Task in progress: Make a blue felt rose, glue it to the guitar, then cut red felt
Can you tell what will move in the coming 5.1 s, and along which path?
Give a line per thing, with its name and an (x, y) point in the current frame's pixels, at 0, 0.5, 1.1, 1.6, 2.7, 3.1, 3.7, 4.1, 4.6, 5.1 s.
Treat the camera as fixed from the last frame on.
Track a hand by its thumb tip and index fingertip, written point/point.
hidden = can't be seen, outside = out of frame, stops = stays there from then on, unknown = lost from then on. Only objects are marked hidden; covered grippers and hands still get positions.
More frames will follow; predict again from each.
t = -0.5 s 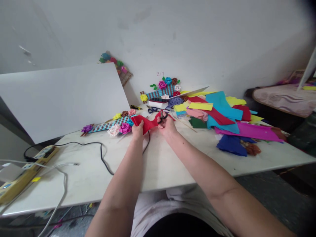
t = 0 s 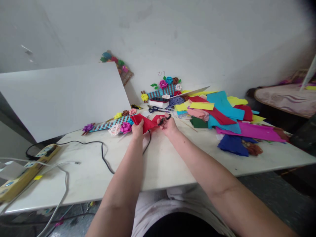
black-handled scissors: (163, 119) (162, 120) (158, 124) (165, 126) (159, 126) stops
right hand: (166, 112)/(163, 117) (155, 118)/(158, 121) (155, 124)/(156, 126) (167, 127)/(166, 131) (157, 125)/(158, 132) (154, 127)/(157, 132) stops

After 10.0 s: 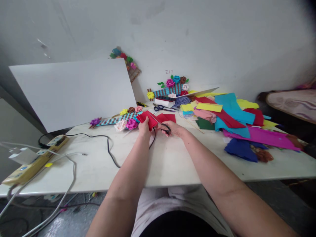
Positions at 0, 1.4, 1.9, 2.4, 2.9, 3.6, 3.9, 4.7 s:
right hand: (157, 125)/(159, 130) (157, 124)/(162, 130) (157, 125)/(161, 129) (157, 126)/(160, 129) (156, 126)/(160, 129) (156, 126)/(161, 127) (156, 127)/(160, 121) (158, 124)/(162, 129)

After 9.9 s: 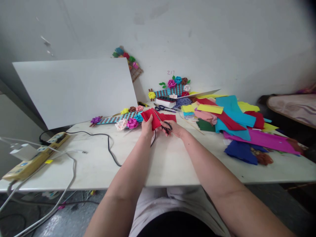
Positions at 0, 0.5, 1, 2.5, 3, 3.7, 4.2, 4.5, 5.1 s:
right hand: (159, 122)/(163, 128) (160, 122)/(163, 128) (160, 122)/(164, 127) (160, 122)/(161, 122) (161, 120)/(159, 122) (159, 122)/(162, 128) (159, 121)/(162, 128) (160, 122)/(161, 126) (162, 120)/(162, 125)

